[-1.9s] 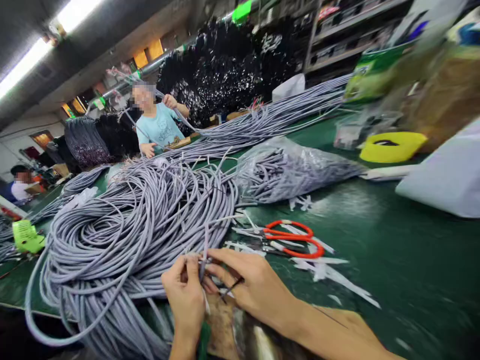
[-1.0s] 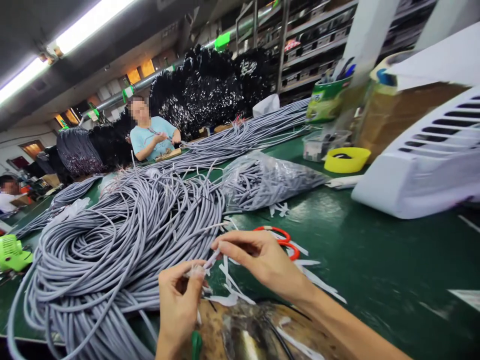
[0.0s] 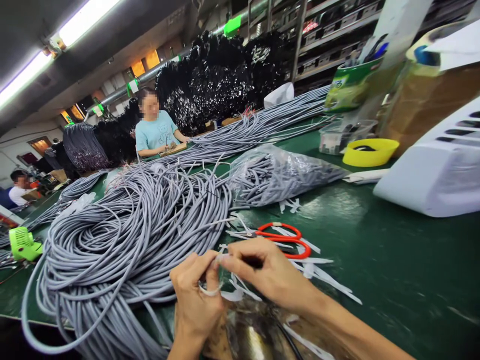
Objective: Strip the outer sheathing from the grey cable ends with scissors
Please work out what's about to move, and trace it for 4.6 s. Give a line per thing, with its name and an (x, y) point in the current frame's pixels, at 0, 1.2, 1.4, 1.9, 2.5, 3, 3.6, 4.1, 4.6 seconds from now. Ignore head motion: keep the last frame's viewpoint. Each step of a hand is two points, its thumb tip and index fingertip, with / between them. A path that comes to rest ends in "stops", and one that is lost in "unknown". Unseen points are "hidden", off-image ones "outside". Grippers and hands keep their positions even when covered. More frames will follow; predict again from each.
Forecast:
grey cable: (215, 262) (204, 257) (205, 257) (208, 257) (205, 258) (205, 256) (205, 251) (206, 253) (214, 255)
small dark pick tool: (252, 262) (243, 260) hidden hidden hidden hidden hidden hidden (264, 249)
left hand: (213, 259)/(225, 260) (203, 252)/(217, 256) (202, 257)/(206, 253) (207, 257)/(215, 254) (205, 257)/(219, 271) (206, 256)/(218, 259) (206, 255)/(213, 241) (205, 255)/(209, 241) (214, 260)/(223, 254)
right hand: (214, 255)/(246, 278) (214, 244)/(224, 269) (210, 245)/(229, 271) (219, 253)/(219, 270) (219, 257)/(216, 266) (221, 248)/(218, 262) (223, 244)/(216, 254) (225, 249)/(220, 254) (234, 235)/(224, 234)

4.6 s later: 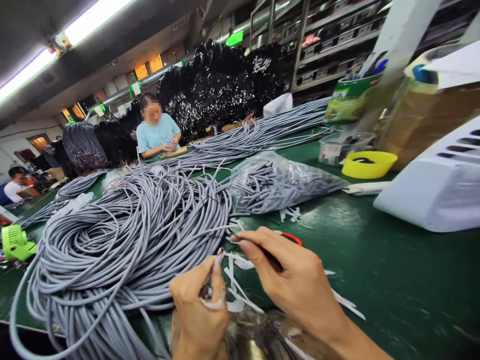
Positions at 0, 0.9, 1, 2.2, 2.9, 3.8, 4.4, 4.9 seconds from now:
grey cable: (216, 262) (201, 269) (190, 261) (225, 286) (191, 258) (186, 262) (184, 263) (190, 264)
black metal snips: hidden hidden hidden hidden hidden (236, 258) (198, 266) (220, 262)
small dark pick tool: (270, 259) (259, 249) (255, 266) hidden hidden hidden hidden hidden
left hand: (216, 267)/(225, 261) (199, 269)/(208, 259) (187, 261)/(196, 260) (220, 291)/(234, 291) (193, 261)/(195, 256) (188, 260)/(198, 265) (183, 260)/(190, 284) (193, 265)/(200, 272)
right hand: (239, 242)/(228, 242) (229, 240)/(248, 264) (222, 260)/(240, 282) (236, 265)/(231, 280) (223, 302)/(229, 312) (236, 244)/(226, 239) (196, 261)/(194, 264) (198, 254)/(203, 262)

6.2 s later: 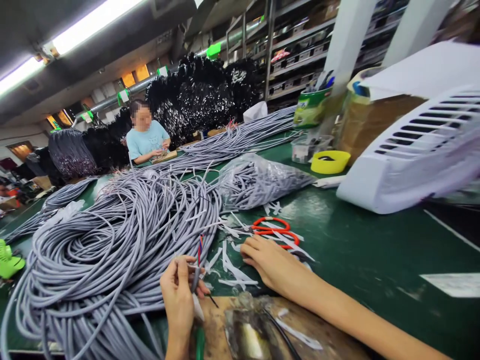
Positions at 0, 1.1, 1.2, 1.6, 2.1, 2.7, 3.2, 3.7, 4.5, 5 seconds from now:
red-handled scissors: (273, 231) (273, 231) (273, 231) (273, 231) (273, 231) (262, 226) (241, 275) (229, 282) (278, 243) (290, 245)
grey cable: (196, 278) (191, 272) (189, 274) (186, 278) (191, 278) (189, 267) (185, 280) (190, 272) (175, 341) outside
left hand: (186, 255)/(194, 261) (187, 259)/(192, 267) (184, 259)/(189, 266) (176, 260)/(180, 270) (192, 267)/(190, 270) (196, 264)/(184, 248) (189, 273)/(196, 280) (192, 277)/(205, 279) unknown
right hand: (247, 256)/(242, 262) (195, 256)/(194, 264) (195, 256)/(195, 265) (198, 257)/(197, 268) (201, 255)/(200, 266) (278, 229)/(260, 227) (233, 261)/(232, 260) (224, 270)/(220, 274) (272, 234)/(280, 243) (273, 240)/(284, 249)

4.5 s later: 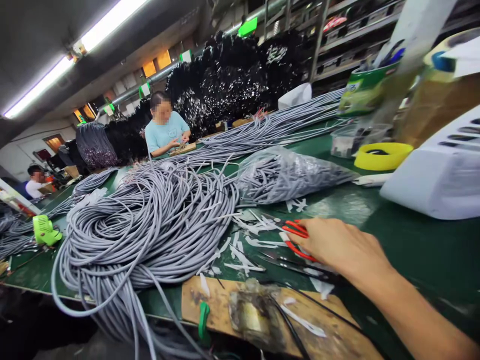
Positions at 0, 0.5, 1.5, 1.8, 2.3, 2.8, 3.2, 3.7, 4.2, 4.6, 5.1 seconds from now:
red-handled scissors: (295, 236) (310, 241) (330, 242) stops
grey cable: (183, 303) (170, 344) hidden hidden hidden hidden hidden hidden hidden hidden hidden
grey cable: hidden hidden (171, 231) (173, 250) (210, 249) (204, 238) (205, 242) (198, 237) (200, 239) (206, 240) (199, 238)
right hand: (290, 227)/(298, 238) (291, 234)/(303, 244) (268, 242)/(268, 251) (261, 247)/(258, 253) (260, 254)/(254, 258) (225, 226)/(224, 227) (200, 228)/(209, 240) (212, 236)/(210, 250) (212, 235)/(212, 251) stops

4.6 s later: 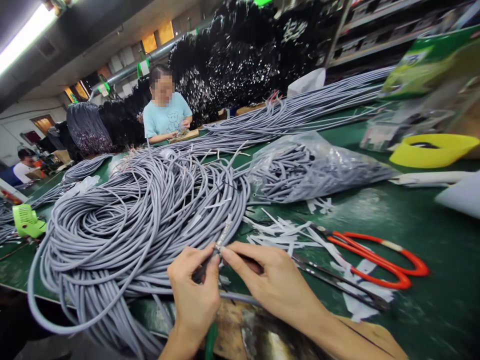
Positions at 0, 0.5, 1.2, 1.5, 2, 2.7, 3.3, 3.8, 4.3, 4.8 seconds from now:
grey cable: (215, 250) (207, 247) (214, 249) (215, 251) (217, 250) (214, 248) (216, 250) (220, 250) (200, 239) (209, 244)
small dark pick tool: (251, 264) (258, 266) (253, 264) (252, 270) (249, 275) (260, 268) (256, 273) (255, 273) (263, 275) (250, 266)
left hand: (214, 255)/(221, 247) (210, 249)/(212, 245) (215, 253)/(218, 248) (216, 254)/(220, 252) (213, 253)/(221, 252) (211, 252)/(221, 251) (210, 254)/(221, 252) (214, 257)/(226, 251) (198, 242)/(206, 237) (201, 246)/(212, 245)
right hand: (225, 247)/(225, 267) (231, 249)/(229, 266) (227, 246)/(226, 267) (227, 250)/(226, 267) (229, 256)/(226, 266) (233, 247)/(232, 259) (229, 252)/(226, 265) (229, 249)/(228, 265) (233, 260)/(227, 273) (224, 244)/(223, 260)

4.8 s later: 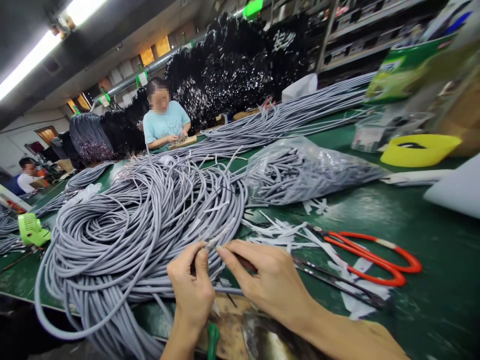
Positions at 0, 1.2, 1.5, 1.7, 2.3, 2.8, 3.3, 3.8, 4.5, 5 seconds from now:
grey cable: (208, 246) (213, 250) (219, 251) (217, 257) (206, 244) (215, 248) (196, 240) (206, 245) (203, 240) (211, 249)
small dark pick tool: (247, 265) (250, 266) (252, 278) (254, 275) (260, 265) (251, 257) (241, 263) (239, 257) (243, 251) (243, 241)
left hand: (201, 248)/(211, 247) (207, 256)/(216, 246) (210, 258)/(219, 244) (209, 254)/(219, 242) (201, 247)/(206, 244) (210, 254)/(218, 250) (198, 239)/(204, 259) (206, 244)/(209, 262) (205, 243)/(208, 245) (211, 252)/(215, 252)
right hand: (221, 245)/(221, 261) (225, 248)/(225, 266) (228, 253)/(224, 268) (233, 278)/(229, 293) (238, 242)/(233, 255) (225, 240)/(230, 262) (218, 250)/(221, 272) (214, 244)/(220, 267) (219, 242)/(221, 252) (220, 232)/(226, 244)

